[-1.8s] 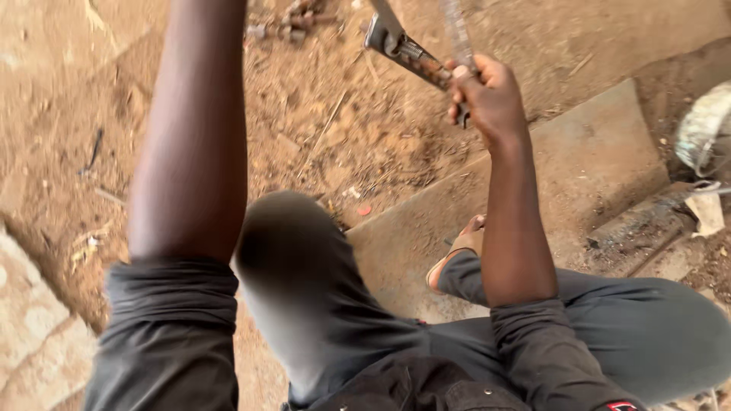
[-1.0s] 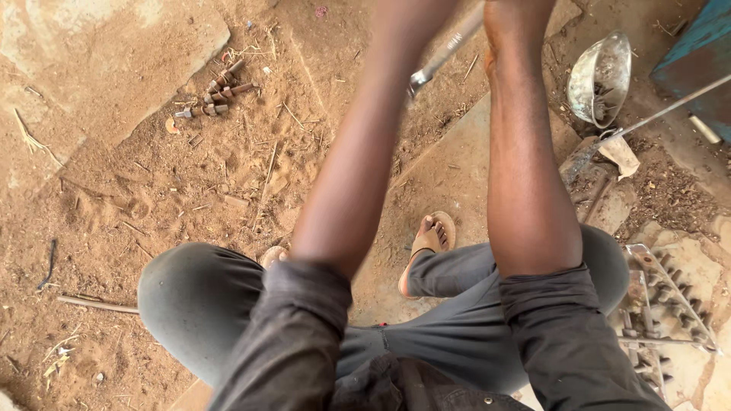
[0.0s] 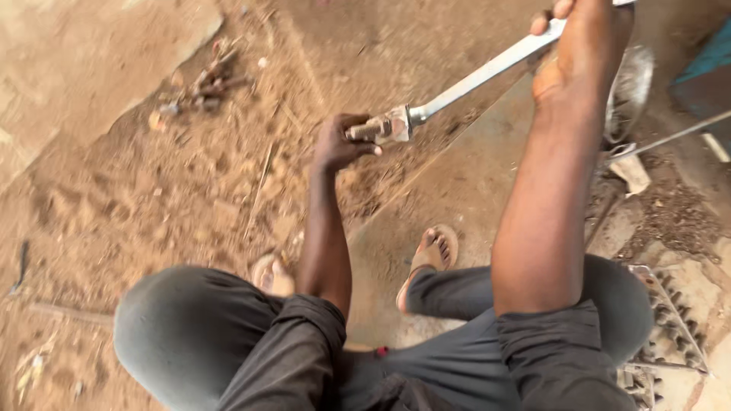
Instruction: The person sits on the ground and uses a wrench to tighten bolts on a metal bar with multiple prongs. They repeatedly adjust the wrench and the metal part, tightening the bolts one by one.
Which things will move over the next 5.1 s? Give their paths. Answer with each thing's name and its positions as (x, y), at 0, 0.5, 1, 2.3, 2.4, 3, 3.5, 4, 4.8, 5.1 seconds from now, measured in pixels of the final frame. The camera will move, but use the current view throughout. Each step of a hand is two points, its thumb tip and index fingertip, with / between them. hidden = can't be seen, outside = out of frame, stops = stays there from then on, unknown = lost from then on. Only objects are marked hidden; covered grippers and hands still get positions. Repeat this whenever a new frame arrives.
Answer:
metal bar with bolt prongs: (375, 128) (342, 141) (345, 158) (370, 148) (369, 146) (372, 142) (369, 149) stops
long silver ring wrench: (503, 62) (435, 107) (481, 134) (493, 117) stops
rusty open-end wrench: hidden hidden (514, 116) (523, 164) (496, 162) (452, 175) (449, 172) (458, 174) (454, 188) (476, 170)
left hand: (378, 153)/(368, 116) (344, 155)/(343, 126) (383, 164)/(372, 150) (431, 139)/(409, 144) (431, 136)/(410, 140) (391, 135)/(381, 136) (385, 145)/(381, 142) (389, 149)/(385, 143) stops
right hand: outside (518, 29)/(509, 46) (528, 70)/(519, 86) (511, 180)/(507, 179) (487, 178)/(486, 178) (449, 185)/(447, 187) (447, 183)/(444, 186) (460, 174)/(462, 173) (461, 191)/(467, 190) (584, 120)/(575, 116)

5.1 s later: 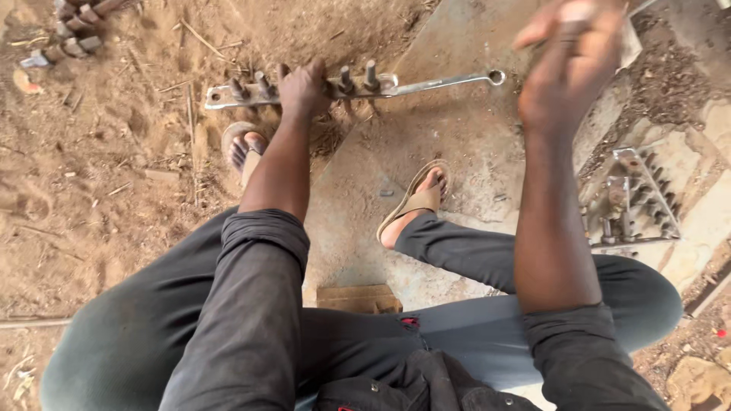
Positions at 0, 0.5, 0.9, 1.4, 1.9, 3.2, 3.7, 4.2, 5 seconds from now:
metal bar with bolt prongs: (303, 91) (301, 101) (304, 106) (312, 101) (305, 112) (301, 90) (304, 91) (301, 91) (310, 102)
long silver ring wrench: (440, 83) (440, 83) (440, 83) (440, 83) (449, 79) outside outside outside (383, 23)
rusty open-end wrench: (433, 101) (491, 43) (491, 63) (424, 138) (421, 105) (387, 74) (401, 23) (389, 44) hidden
left hand: (327, 91)/(322, 80) (324, 89)/(320, 86) (315, 105)/(334, 86) (322, 117)/(324, 94) (325, 118)/(320, 106) (312, 92)/(302, 89) (314, 92)/(306, 89) (313, 91)/(304, 85) (317, 106)/(311, 99)
right hand: (567, 27)/(554, 20) (484, 70)/(466, 78) (472, 82)/(455, 88) (422, 165)/(421, 168) (423, 129)/(419, 139) (405, 101)/(404, 107) (409, 62)/(407, 70) (404, 76)/(405, 79) outside

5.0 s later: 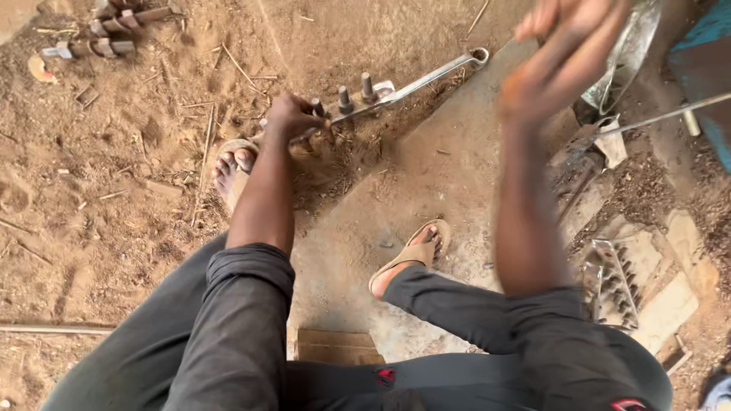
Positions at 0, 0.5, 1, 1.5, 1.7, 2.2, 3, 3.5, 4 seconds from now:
metal bar with bolt prongs: (316, 119) (322, 122) (324, 130) (333, 134) (331, 132) (315, 116) (293, 101) (290, 102) (308, 88)
long silver ring wrench: (429, 78) (434, 87) (431, 97) (445, 123) (435, 143) (435, 143) (435, 143) (446, 144) (458, 143)
rusty open-end wrench: hidden hidden hidden hidden (411, 157) (536, 54) (499, 192) (491, 201) (491, 201)
left hand: (325, 125)/(318, 115) (326, 127)/(318, 120) (330, 132)/(324, 120) (339, 141)/(331, 128) (334, 136)/(330, 125) (316, 119)/(312, 109) (291, 123)/(280, 101) (270, 121)/(275, 103) (296, 98)/(299, 87)
right hand: (534, 25)/(530, 8) (523, 30)/(510, 33) (485, 60)/(477, 59) (497, 71)/(493, 68) (412, 129)/(417, 135) (522, 68)/(504, 62) (477, 198)/(491, 209) (419, 148)/(419, 136) (432, 143)/(435, 141)

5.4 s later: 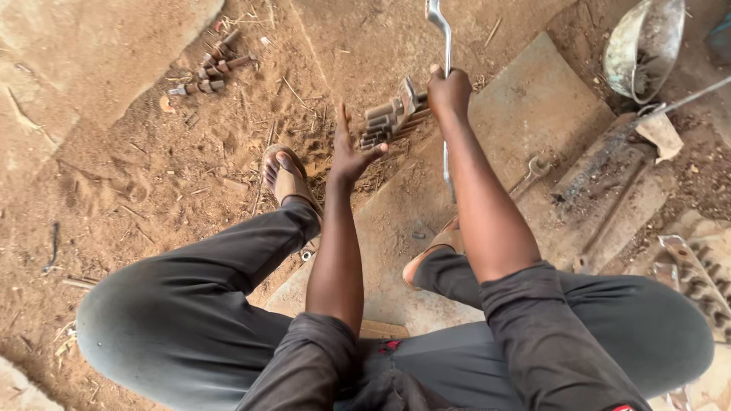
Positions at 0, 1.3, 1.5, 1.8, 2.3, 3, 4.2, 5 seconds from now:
metal bar with bolt prongs: (394, 119) (375, 88) (366, 66) (353, 73) (360, 91) (363, 95) (388, 109) (403, 137)
long silver ring wrench: (448, 91) (388, 116) (369, 103) (340, 94) (355, 105) (294, 113) (258, 93) (245, 61)
left hand: (394, 149)/(337, 101) (370, 135)/(369, 128) (354, 127)/(351, 132) (324, 101)/(312, 107) (344, 124)/(328, 84) (313, 137)/(329, 144) (291, 134)/(299, 132) (292, 60)/(290, 56)
right hand: (436, 68)/(434, 81) (392, 72)/(374, 86) (379, 53)/(361, 70) (350, 47)/(352, 68) (392, 67)/(378, 56) (359, 72)/(372, 70) (389, 102)/(390, 82) (438, 112)/(416, 105)

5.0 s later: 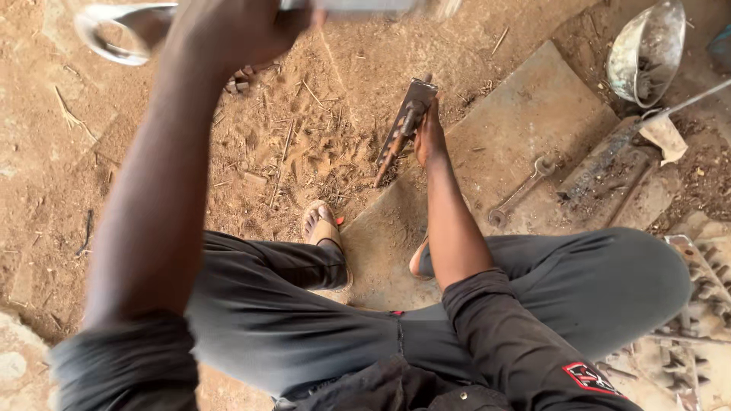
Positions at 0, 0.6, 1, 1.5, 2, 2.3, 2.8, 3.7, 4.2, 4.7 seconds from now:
metal bar with bolt prongs: (403, 126) (402, 121) (399, 125) (396, 129) (393, 130) (397, 130) (398, 141) (403, 143) (400, 148) (397, 152)
long silver ring wrench: (263, 9) (298, 104) (312, 81) (301, 91) (320, 67) (304, 68) (313, 79) (310, 88) stops
left hand: (302, 24)/(300, 24) (324, 113)/(304, 115) (337, 89)/(310, 98) (325, 94)/(302, 99) (339, 89)/(309, 80) (324, 87)/(298, 75) (332, 100)/(301, 81) (319, 107)/(299, 92) (327, 107)/(310, 88) (326, 107)/(307, 92)
right hand: (436, 99)/(416, 96) (434, 94)/(406, 97) (422, 97)/(405, 95) (417, 105)/(404, 100) (421, 110)/(395, 109) (407, 143)/(391, 116) (390, 160)/(395, 128) (393, 167)/(418, 116) (395, 163)/(396, 130) (391, 170)/(396, 137)

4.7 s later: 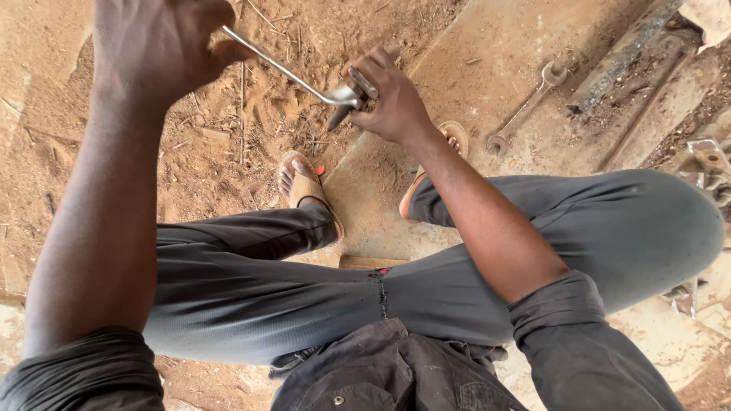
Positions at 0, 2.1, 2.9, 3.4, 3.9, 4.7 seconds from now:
metal bar with bolt prongs: (356, 91) (371, 37) (360, 43) (353, 54) (336, 53) (344, 28)
long silver ring wrench: (223, 27) hidden hidden outside outside outside
right hand: (354, 115)/(352, 73) (363, 57)/(360, 25) (348, 65)/(348, 32) (344, 74)/(345, 36) (334, 59)/(339, 28) (340, 47)/outside

